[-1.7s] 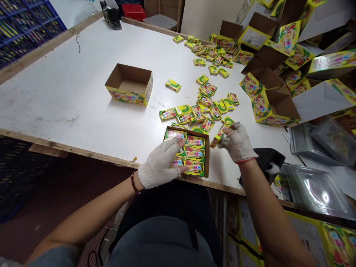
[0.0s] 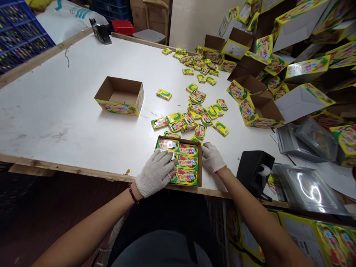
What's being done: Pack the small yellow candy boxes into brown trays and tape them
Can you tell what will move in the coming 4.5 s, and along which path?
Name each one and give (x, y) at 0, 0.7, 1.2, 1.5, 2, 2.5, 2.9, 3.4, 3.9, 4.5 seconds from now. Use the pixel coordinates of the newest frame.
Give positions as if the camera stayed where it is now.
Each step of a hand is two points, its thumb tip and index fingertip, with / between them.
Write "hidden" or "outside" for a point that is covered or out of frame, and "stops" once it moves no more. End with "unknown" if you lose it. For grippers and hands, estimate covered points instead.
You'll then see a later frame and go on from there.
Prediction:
small yellow candy box: hidden (207, 134) (163, 144) (170, 142) stops
small yellow candy box: (200, 132) (200, 132) (200, 132) (203, 130) (205, 153) (199, 167) (187, 176) stops
small yellow candy box: (160, 123) (160, 123) (160, 123) (160, 123) (160, 123) (160, 123) (160, 123) (162, 121) (178, 149) (192, 148)
left hand: (174, 171)/(177, 162) (172, 171)/(174, 164) (175, 165)/(173, 158) (178, 161)/(176, 145) (178, 161)/(176, 145) (180, 161)/(177, 145) (180, 161)/(178, 146) (160, 128)/(161, 122) (173, 159)/(168, 142) (184, 162)/(182, 140)
right hand: (202, 154)/(199, 152) (208, 138)/(209, 136) (172, 142)/(171, 146) (200, 134)/(192, 129) (210, 155)/(202, 144) (206, 175)/(202, 164) (196, 181)/(191, 174) (202, 181)/(192, 172) (199, 183)/(191, 177) (191, 155)/(187, 144)

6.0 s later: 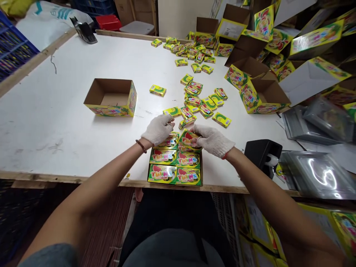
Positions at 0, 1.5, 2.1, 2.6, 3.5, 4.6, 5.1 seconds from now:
small yellow candy box: (190, 139) (186, 146) (186, 146) (186, 146) (186, 146) hidden hidden
small yellow candy box: hidden (172, 135) (163, 133) (169, 149) hidden (190, 177) (190, 177)
small yellow candy box: (187, 122) (187, 122) (187, 122) (187, 122) (187, 122) (193, 146) (188, 146)
small yellow candy box: (221, 119) (221, 119) (221, 119) (221, 119) (221, 119) (219, 117) (215, 125)
left hand: (174, 125)/(175, 123) (172, 136)/(169, 134) (162, 135)/(160, 134) (169, 148)/(165, 143) (187, 185)/(184, 187) (192, 147)/(194, 137) (190, 168)/(192, 161)
right hand: (190, 139)/(185, 134) (192, 135)/(191, 119) (186, 151)/(181, 139) (179, 157)/(174, 148) (180, 171)/(178, 168) (209, 128)/(211, 120) (217, 129)/(218, 125)

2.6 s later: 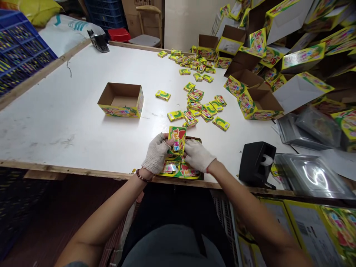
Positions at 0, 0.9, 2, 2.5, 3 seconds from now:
small yellow candy box: (176, 141) hidden (195, 168) stops
small yellow candy box: (190, 123) (190, 123) (196, 144) (192, 143) (192, 144)
left hand: (177, 139)/(173, 137) (191, 175)/(188, 177) (196, 142)/(198, 134) (193, 162)/(195, 156) (192, 164)/(193, 157)
right hand: (184, 152)/(179, 144) (185, 164)/(182, 163) (211, 128)/(213, 121) (218, 130)/(219, 127) (213, 132)/(216, 129)

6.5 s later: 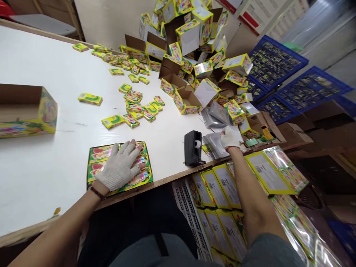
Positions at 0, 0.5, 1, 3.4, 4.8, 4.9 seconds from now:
clear plastic lid: (218, 144) (218, 144) (222, 141) (129, 172) (127, 169) (129, 169)
left hand: (142, 163)/(140, 150) (139, 161)/(139, 151) (140, 160)/(139, 151) (154, 167)/(150, 149) (148, 162)/(151, 151) (149, 162)/(151, 151)

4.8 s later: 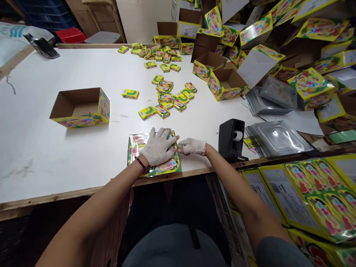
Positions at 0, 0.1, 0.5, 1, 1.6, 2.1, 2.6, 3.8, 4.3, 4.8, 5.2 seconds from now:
brown cardboard tray of candy boxes: (154, 154) (154, 154) (154, 154) (169, 146) (168, 140) (168, 142) (169, 142) (166, 144) (168, 145) (168, 141) (168, 144)
clear plastic lid: (153, 153) (154, 153) (154, 153) (169, 144) (168, 139) (168, 140) stops
left hand: (176, 149)/(179, 137) (176, 149)/(179, 138) (164, 157)/(166, 141) (158, 159)/(160, 149) (169, 163)/(169, 164) (169, 163)/(170, 164) (168, 168)/(178, 157) (157, 143)/(152, 137) (165, 169)/(170, 167) (160, 167)/(165, 168) (159, 169)/(163, 170)
right hand: (177, 153)/(183, 153) (176, 153)/(180, 153) (173, 173)/(166, 161) (199, 159)/(192, 150) (245, 154)/(245, 156) (231, 168)/(233, 175) (179, 161)/(183, 168) unknown

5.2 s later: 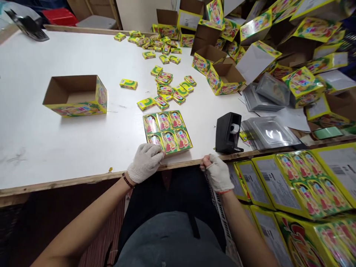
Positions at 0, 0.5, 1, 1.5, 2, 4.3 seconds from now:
brown cardboard tray of candy boxes: (167, 133) (166, 136) (161, 137) (159, 139) (157, 142) (166, 138)
clear plastic lid: (167, 132) (165, 134) (161, 136) (160, 137) (158, 140) (167, 136)
left hand: (158, 157)/(162, 158) (153, 112)/(148, 113) (138, 125)/(137, 124) (130, 134)/(135, 133) (132, 121)/(136, 112) (144, 135)/(138, 132)
right hand: (203, 158)/(203, 162) (182, 141)/(193, 127) (177, 126)/(185, 108) (156, 136)/(163, 116) (138, 135)/(142, 114) (162, 111)/(161, 104)

